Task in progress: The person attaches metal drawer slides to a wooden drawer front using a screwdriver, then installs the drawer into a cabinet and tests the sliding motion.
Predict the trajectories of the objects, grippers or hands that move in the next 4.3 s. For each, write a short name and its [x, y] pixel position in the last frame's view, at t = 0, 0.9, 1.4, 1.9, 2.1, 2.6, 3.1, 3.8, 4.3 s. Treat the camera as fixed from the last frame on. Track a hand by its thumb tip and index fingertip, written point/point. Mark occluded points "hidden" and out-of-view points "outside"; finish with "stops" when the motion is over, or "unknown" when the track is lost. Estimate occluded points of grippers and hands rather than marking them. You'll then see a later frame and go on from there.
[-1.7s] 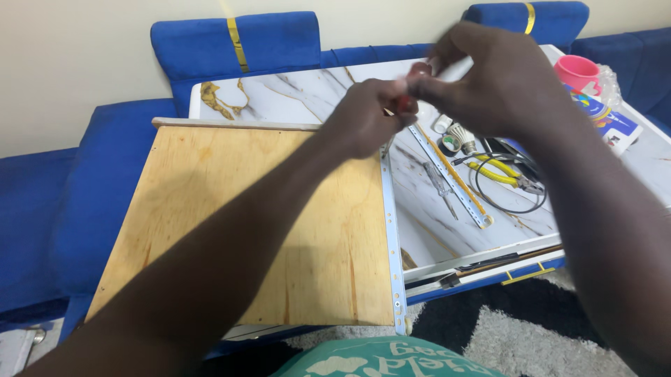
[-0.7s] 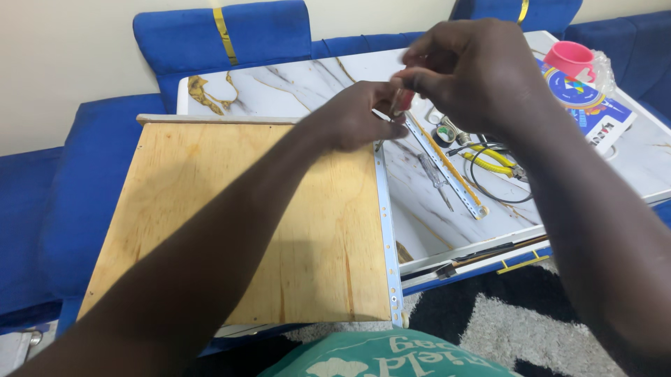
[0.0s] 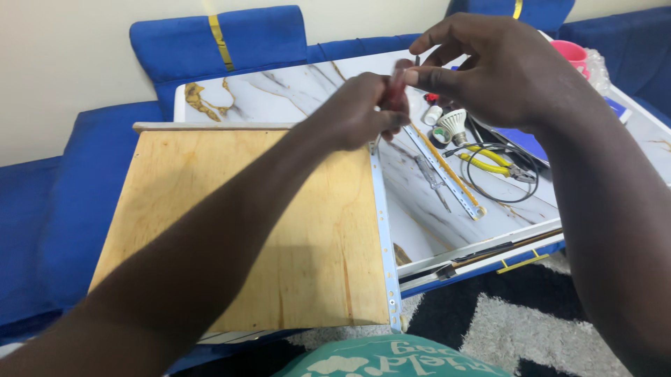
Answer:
wooden drawer: [252, 225] [252, 225] [261, 207] [300, 178] [294, 180] [298, 178] [302, 171] stops
red-handled screwdriver: [394, 96] [472, 257] [437, 258] [449, 156] [460, 166] [483, 186] [533, 177] [330, 319] [299, 355]
white metal drawer slide: [443, 170] [443, 170] [443, 170] [443, 170] [443, 170] [438, 173] [462, 113] [80, 334] [83, 315]
left hand: [404, 120]/[398, 119] [124, 200]/[86, 186] [126, 213]/[154, 225] [203, 216]/[228, 224] [202, 217]/[227, 223] [205, 219]/[228, 227] [179, 227]/[193, 232] [192, 236]/[220, 221] [213, 242]/[225, 236]
right hand: [417, 76]/[422, 44] [422, 214]/[409, 218] [394, 195]/[391, 216] [395, 130]/[408, 147] [414, 120]/[422, 134] [461, 200]/[466, 196] [497, 156]/[495, 157] [276, 307]/[288, 300] [249, 337]/[274, 329]

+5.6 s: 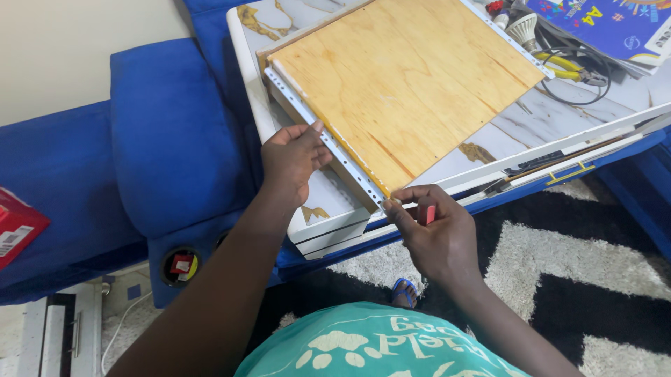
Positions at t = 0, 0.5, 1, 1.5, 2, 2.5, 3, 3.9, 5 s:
red-handled screwdriver: [431, 218] [429, 220] [430, 253] [436, 238] [434, 230] [430, 223] [427, 221] [506, 189] [553, 75]
white metal drawer slide: [328, 139] [328, 138] [329, 146] [331, 137] [331, 137] [328, 127] [327, 129] [321, 126] [299, 131]
left hand: [319, 124]/[317, 132] [317, 123]/[321, 130] [309, 125]/[314, 127] [315, 117]/[315, 123] [316, 116]/[311, 123] [313, 104]/[298, 106] [305, 113]/[300, 113] [345, 155]/[340, 161] [454, 143]/[461, 87]
right hand: [387, 205]/[397, 199] [387, 205]/[398, 199] [427, 199]/[413, 205] [396, 219]/[402, 207] [392, 218]/[398, 204] [392, 209]/[398, 196] [388, 206]/[392, 196] [477, 156]/[473, 154] [521, 73]/[516, 76]

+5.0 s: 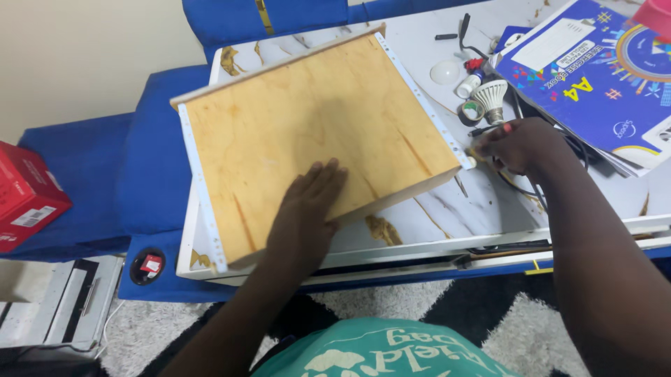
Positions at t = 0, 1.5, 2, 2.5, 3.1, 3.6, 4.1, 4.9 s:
red-handled screwdriver: [522, 157] [408, 124] [242, 235] [217, 212] [244, 233] [244, 234] [155, 192] [109, 227]
white metal drawer slide: [202, 186] [202, 186] [183, 180] [166, 184] [151, 194] stops
left hand: [333, 225]/[342, 168] [175, 232]/[175, 226] [208, 262]/[184, 226] [210, 262]/[187, 225] [194, 242]/[196, 229] [193, 235]/[195, 230] [194, 237]/[196, 231] [205, 237]/[207, 231]
right hand: [482, 148]/[481, 150] [385, 147]/[380, 142] [197, 223]/[215, 232] [200, 227]/[218, 229] [205, 228]/[218, 238] [202, 226]/[213, 235] [116, 126]/[146, 138] [84, 173]/[85, 183]

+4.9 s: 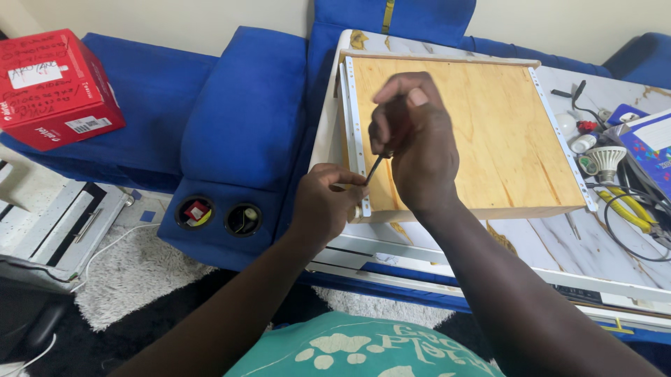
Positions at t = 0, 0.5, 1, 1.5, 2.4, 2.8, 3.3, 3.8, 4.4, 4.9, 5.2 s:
red-handled screwdriver: [388, 149] [397, 153] [393, 153] [392, 136] [384, 138] [389, 139] [392, 137] [393, 143] [395, 140] [400, 136] [400, 138]
left hand: [367, 191]/[365, 187] [365, 192]/[362, 186] [369, 192]/[366, 186] [368, 193]/[366, 186] [378, 161]/[396, 150] [399, 161]/[404, 130] [394, 164]/[391, 142] [397, 177]/[395, 136] [410, 159]/[407, 133] [408, 168]/[399, 142] [400, 162]/[421, 143]
right hand: [415, 91]/[386, 101] [450, 96]/[416, 105] [433, 95]/[403, 102] [378, 118]/[383, 81] [388, 109]/[381, 96] [371, 113]/[415, 88] [378, 109]/[427, 104] [382, 123]/[429, 120] [382, 129]/[423, 124] [393, 134]/[432, 130] [407, 137]/[409, 119]

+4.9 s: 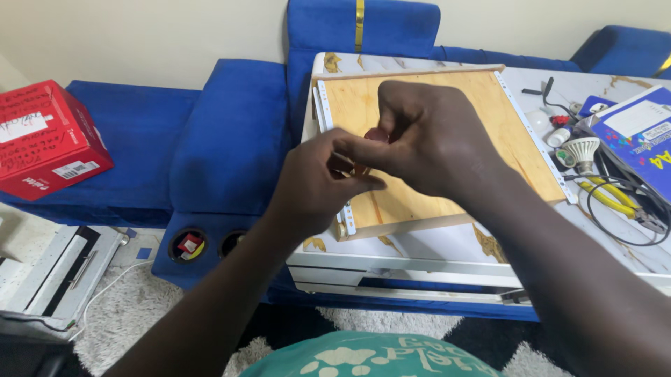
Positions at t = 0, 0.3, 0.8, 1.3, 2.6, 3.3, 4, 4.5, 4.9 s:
wooden drawer: [432, 150] [432, 150] [432, 150] [432, 150] [432, 150] [432, 150] [432, 150] [432, 150] [411, 140]
red-handled screwdriver: [369, 152] [368, 154] [357, 151] [364, 167] [466, 155] [578, 188] [614, 166] [396, 133] [476, 216]
left hand: [380, 182]/[369, 157] [371, 177]/[390, 156] [362, 178]/[360, 167] [379, 183]/[365, 178] [345, 207]/[339, 203] [444, 211]/[434, 201] [382, 185]/[370, 173] [296, 90]/[281, 82] [325, 81]/[328, 82]
right hand: [362, 150]/[400, 141] [372, 154]/[373, 135] [361, 161]/[350, 123] [343, 155]/[391, 148] [522, 105]/[509, 122] [555, 199]/[559, 197] [565, 149]/[568, 152] [360, 116]/[362, 121] [436, 189]/[434, 196]

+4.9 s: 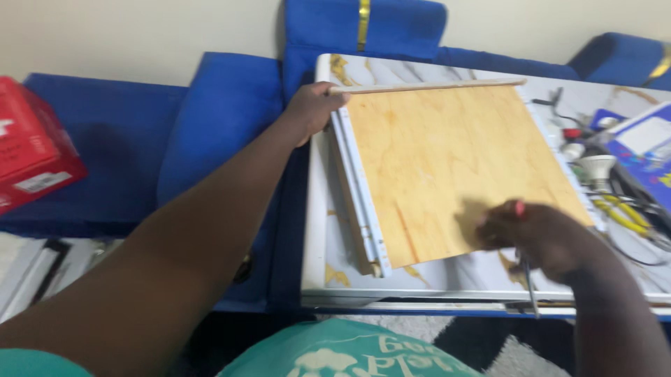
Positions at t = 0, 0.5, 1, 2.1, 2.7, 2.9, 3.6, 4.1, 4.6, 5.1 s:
wooden drawer: [451, 168] [447, 174] [462, 187] [454, 193] [458, 206] stops
red-handled screwdriver: [524, 249] [541, 213] [404, 170] [403, 185] [452, 131] [434, 127] [413, 151] [393, 153] [413, 156] [389, 147]
left hand: [346, 98]/[346, 97] [338, 145]/[335, 140] [348, 191]/[341, 177] [346, 191]/[339, 174] [360, 203]/[354, 188] [359, 200]/[356, 196] [362, 201]/[360, 194] [360, 204]/[360, 196] [371, 205]/[362, 184] [385, 171]/[392, 160]
right hand: [478, 220]/[473, 225] [506, 193]/[501, 193] [381, 192]/[386, 192] [364, 198]/[377, 199] [426, 99]/[418, 111] [446, 89]/[443, 86] [414, 123]/[414, 120] [392, 156]/[382, 100] [385, 145]/[416, 119] [405, 120]/[392, 98]

